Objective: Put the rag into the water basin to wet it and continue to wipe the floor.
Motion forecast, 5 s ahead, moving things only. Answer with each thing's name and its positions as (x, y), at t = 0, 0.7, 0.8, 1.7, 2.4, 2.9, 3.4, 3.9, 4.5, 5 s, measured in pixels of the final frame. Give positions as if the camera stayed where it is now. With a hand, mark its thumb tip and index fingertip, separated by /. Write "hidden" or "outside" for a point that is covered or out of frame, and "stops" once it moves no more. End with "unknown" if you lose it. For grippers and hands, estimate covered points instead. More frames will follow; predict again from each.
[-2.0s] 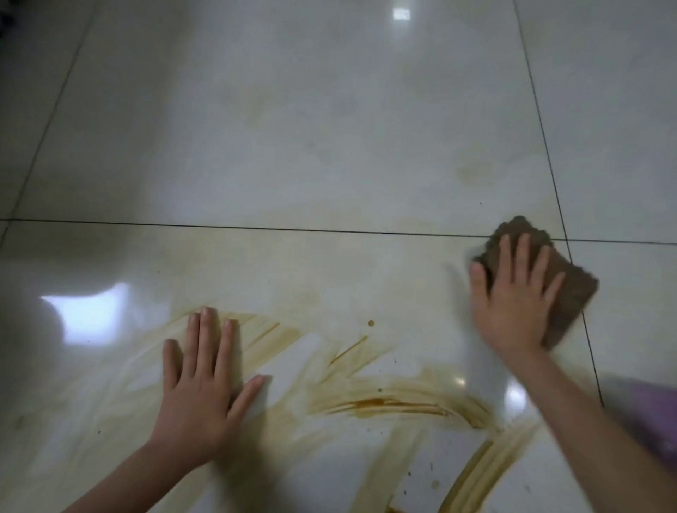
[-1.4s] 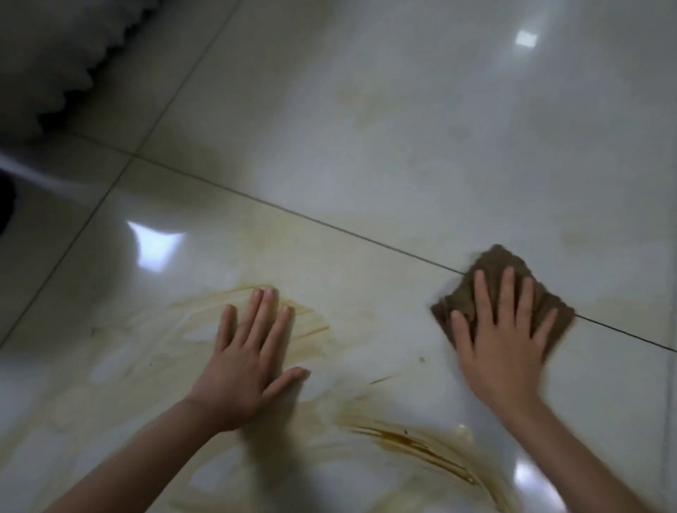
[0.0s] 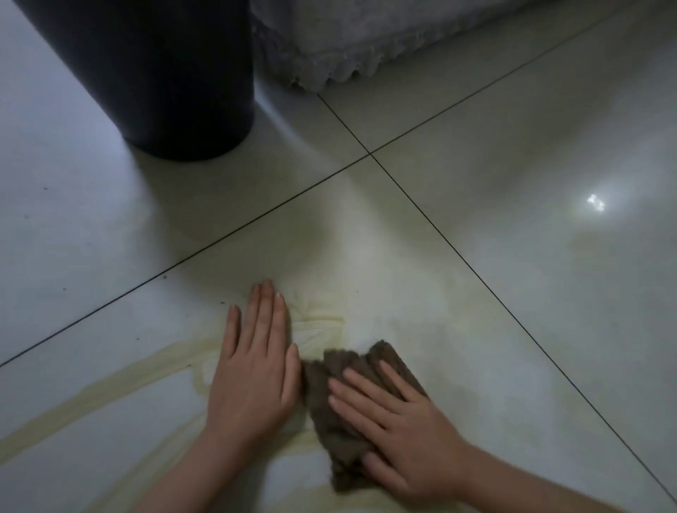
brown rag: (360, 407) (321, 394) (332, 332) (232, 227) (261, 345) (312, 215) (375, 198) (288, 242) (354, 296) (527, 445)
left hand: (291, 343)/(273, 298) (215, 333)/(195, 286) (175, 332)/(147, 284) (122, 338)/(96, 290) (149, 336)/(139, 292) (154, 332)/(141, 288) (155, 334)/(142, 290) (157, 332)/(137, 286) (281, 308)/(265, 262) (349, 333)/(351, 295)
right hand: (355, 446)/(326, 392) (334, 425)/(296, 386) (339, 355)/(316, 321) (212, 247)/(220, 200) (255, 379)/(232, 326) (294, 228)/(311, 190) (365, 209)/(367, 177) (249, 245)/(251, 209) (322, 305)/(319, 270) (499, 439)/(506, 410)

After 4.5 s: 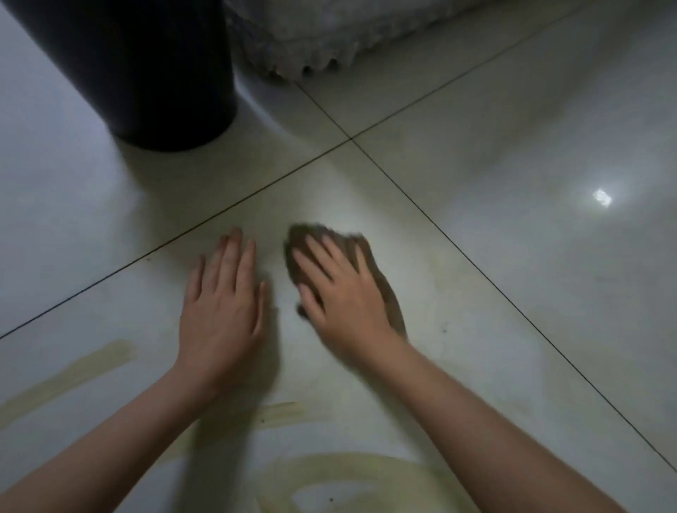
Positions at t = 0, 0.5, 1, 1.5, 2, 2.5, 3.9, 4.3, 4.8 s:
brown rag: (336, 273) (515, 416) (515, 439) (457, 402) outside outside outside outside outside
left hand: (261, 282)/(246, 240) (330, 307)/(334, 272) (313, 323)/(327, 293) (351, 350)/(362, 311) (430, 414)/(446, 370) (431, 438)/(461, 415) (485, 508)/(523, 479) (492, 505)/(532, 487) (488, 497)/(532, 483)
right hand: (305, 282)/(302, 249) (486, 410)/(494, 383) (481, 429)/(486, 393) (426, 402)/(436, 363) outside outside/(575, 511) outside outside outside

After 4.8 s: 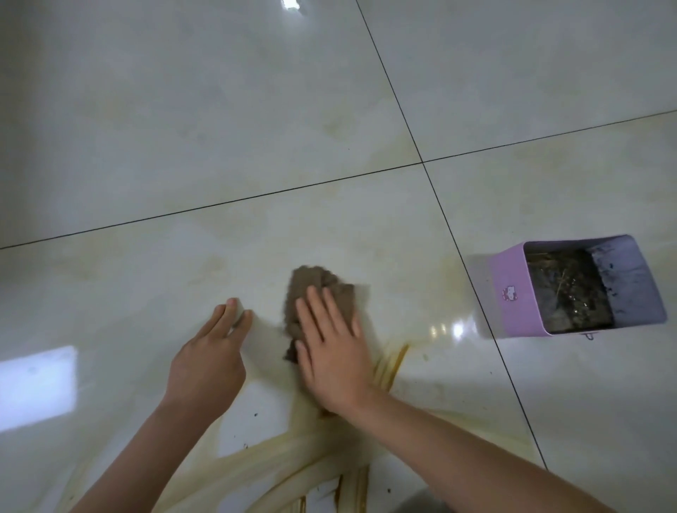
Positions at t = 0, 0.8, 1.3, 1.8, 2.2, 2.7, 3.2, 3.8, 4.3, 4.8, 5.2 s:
brown rag: (319, 312) (195, 336) (282, 342) (134, 249) (74, 431) outside outside outside outside outside outside
left hand: (228, 340)/(252, 297) (137, 414)/(133, 362) (103, 448)/(101, 419) outside outside outside outside outside outside outside outside
right hand: (297, 338)/(303, 303) (182, 366)/(165, 332) (254, 381)/(265, 334) (128, 270)/(115, 243) (96, 428)/(70, 436) outside outside outside outside outside outside

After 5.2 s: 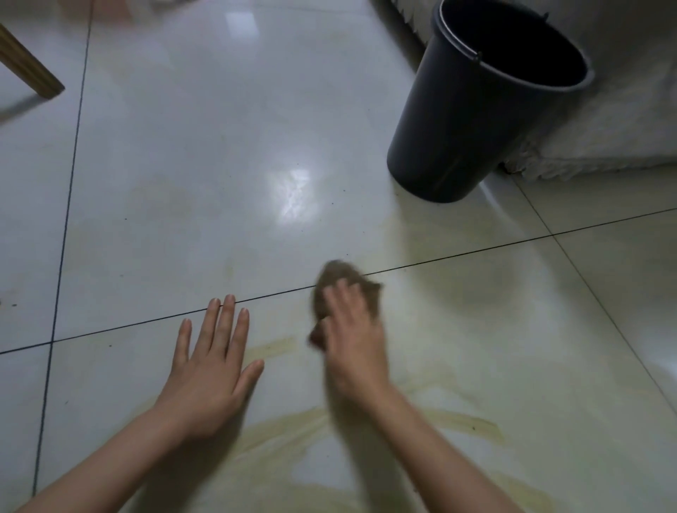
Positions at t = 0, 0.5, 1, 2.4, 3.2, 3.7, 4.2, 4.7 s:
brown rag: (346, 303) (328, 313) (481, 321) (447, 451) (464, 313) (395, 361) (416, 463) (597, 403)
left hand: (252, 357)/(238, 304) (231, 350)/(228, 308) (321, 385)/(314, 330) (381, 417)/(339, 337) (378, 411)/(343, 337) (378, 413)/(339, 336) (376, 410)/(341, 337) (372, 408)/(334, 332)
right hand: (325, 318)/(329, 285) (317, 332)/(318, 292) (469, 328)/(482, 301) (468, 497)/(439, 447) (465, 335)/(458, 304) (415, 385)/(392, 359) (439, 500)/(403, 460) (578, 410)/(586, 380)

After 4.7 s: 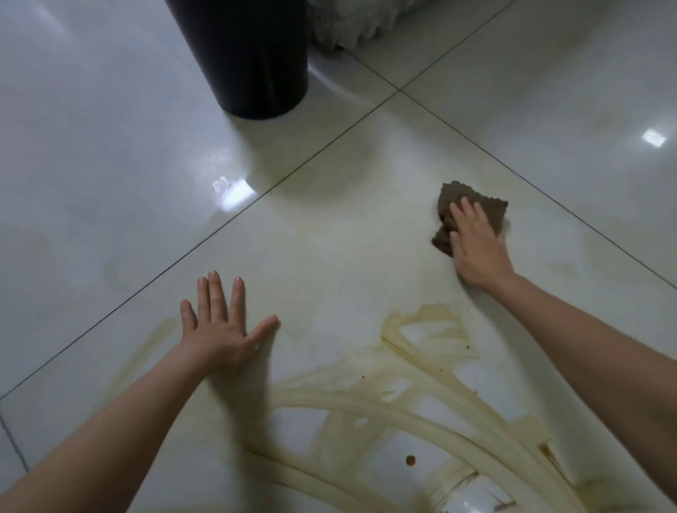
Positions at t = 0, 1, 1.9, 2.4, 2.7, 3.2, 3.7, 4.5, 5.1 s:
brown rag: (468, 217) (435, 327) (383, 389) (443, 365) (452, 434) outside outside (507, 384) (597, 471)
left hand: (275, 315)/(232, 276) (322, 362)/(334, 329) (335, 312)/(372, 302) (340, 271)/(374, 294) (383, 325)/(403, 349) (393, 428)/(401, 411) (468, 465)/(458, 384) outside/(463, 389) outside/(468, 391)
right hand: (455, 230)/(457, 203) (443, 340)/(420, 327) (383, 367)/(358, 345) (475, 305)/(405, 323) (494, 374)/(413, 373) outside outside (476, 398)/(482, 356) (559, 452)/(609, 447)

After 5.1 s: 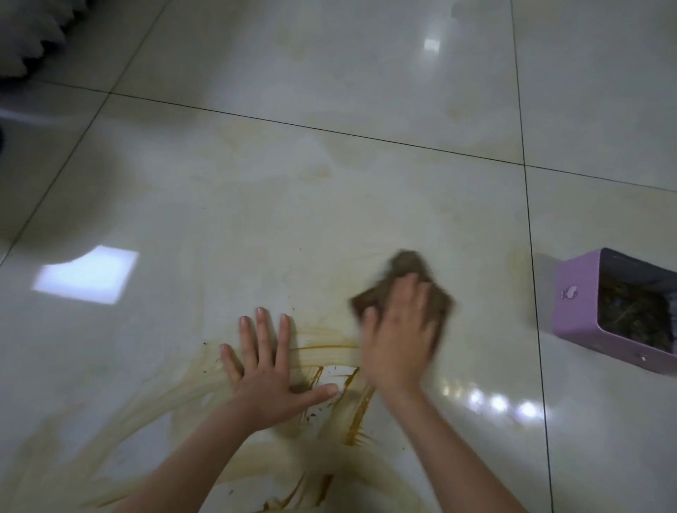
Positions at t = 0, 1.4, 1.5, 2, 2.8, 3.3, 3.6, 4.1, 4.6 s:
brown rag: (403, 304) (374, 334) (339, 369) (412, 450) outside (382, 449) (376, 455) (366, 458) (372, 468)
left hand: (340, 388)/(284, 311) (286, 356)/(267, 315) (285, 357)/(271, 320) (375, 444)/(365, 402) (191, 500)/(233, 496) (215, 453)/(226, 405) (202, 427)/(204, 406) (187, 405)/(188, 388) (150, 406)/(151, 394)
right hand: (373, 309)/(406, 281) (374, 353)/(358, 315) (344, 386)/(319, 353) (438, 390)/(379, 374) (486, 435)/(489, 465) (539, 385)/(547, 389) (555, 390)/(540, 396) (534, 383)/(548, 402) (574, 387)/(580, 403)

